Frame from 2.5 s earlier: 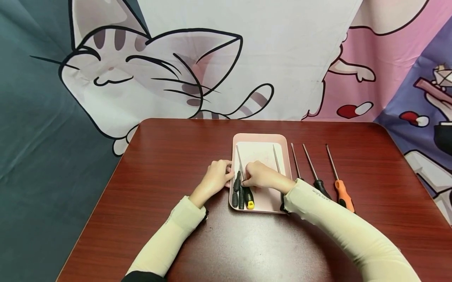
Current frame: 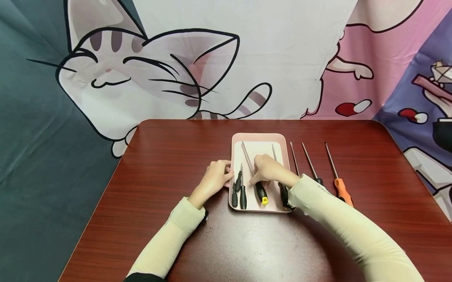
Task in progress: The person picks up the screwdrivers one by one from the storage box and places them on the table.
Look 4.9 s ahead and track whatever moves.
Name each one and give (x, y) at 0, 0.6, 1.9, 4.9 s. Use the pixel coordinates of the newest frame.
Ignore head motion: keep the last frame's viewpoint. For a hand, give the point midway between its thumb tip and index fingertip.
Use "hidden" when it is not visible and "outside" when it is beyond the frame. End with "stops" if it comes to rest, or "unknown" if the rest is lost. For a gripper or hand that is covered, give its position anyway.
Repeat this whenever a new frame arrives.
long screwdriver with black and yellow handle: (257, 183) (265, 182) (303, 183) hidden
right hand: (254, 181) (263, 180) (301, 179) unknown

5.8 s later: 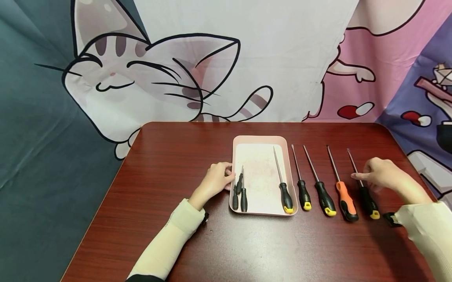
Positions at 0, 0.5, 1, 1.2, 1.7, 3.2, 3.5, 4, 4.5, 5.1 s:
long screwdriver with black and yellow handle: (283, 185) (283, 185) (283, 185) (283, 185) (283, 185) (283, 185) (282, 185) (280, 183) (281, 182) (274, 182)
left hand: (233, 170) (234, 169) (238, 164) (246, 164) (264, 166) (286, 183) (286, 187) (285, 186) (286, 188) (277, 185)
right hand: (362, 181) (341, 168) (316, 160) (306, 160) (289, 163) stops

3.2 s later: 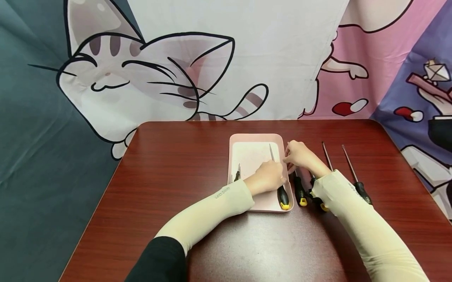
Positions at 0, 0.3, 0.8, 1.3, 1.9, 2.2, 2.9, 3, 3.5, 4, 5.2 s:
long screwdriver with black and yellow handle: (279, 182) (278, 182) (277, 180) (277, 179) (270, 179) (268, 179) (258, 170) (255, 168) (240, 163) (225, 162) (216, 175)
left hand: (282, 180) (282, 183) (281, 183) (282, 184) (273, 182) (272, 181) (260, 173) (257, 171) (241, 166) (224, 165) (214, 179)

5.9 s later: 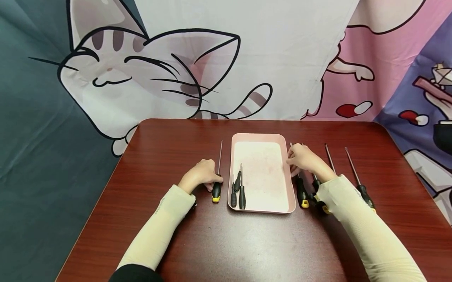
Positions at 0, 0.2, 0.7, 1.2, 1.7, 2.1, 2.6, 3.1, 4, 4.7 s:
small black screwdriver: (239, 179) (239, 179) (239, 179) (239, 179) hidden hidden hidden hidden hidden (223, 162)
left hand: (217, 180) (218, 181) (219, 168) (236, 171) (249, 174) (250, 174) (245, 175) (245, 176) (242, 174) (221, 171)

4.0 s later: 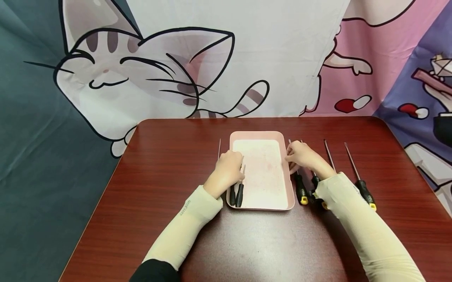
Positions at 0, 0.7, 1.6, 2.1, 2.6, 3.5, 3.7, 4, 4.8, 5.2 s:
small black screwdriver: hidden (219, 161) (200, 163) (195, 165) (195, 167) stops
left hand: (240, 173) (218, 169) (198, 170) (193, 171) (192, 173) (207, 159) (224, 164) (237, 171) (247, 190) (246, 191)

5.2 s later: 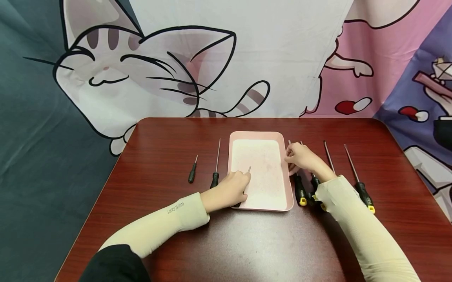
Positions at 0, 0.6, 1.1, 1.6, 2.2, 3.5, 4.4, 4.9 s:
slim black screwdriver with medium shaft: (242, 188) (242, 188) (243, 181) (243, 176) (240, 169) (201, 158) (182, 161) (178, 165)
left hand: (245, 191) (243, 189) (244, 184) (245, 175) (241, 170) (201, 158) (181, 161) (177, 165)

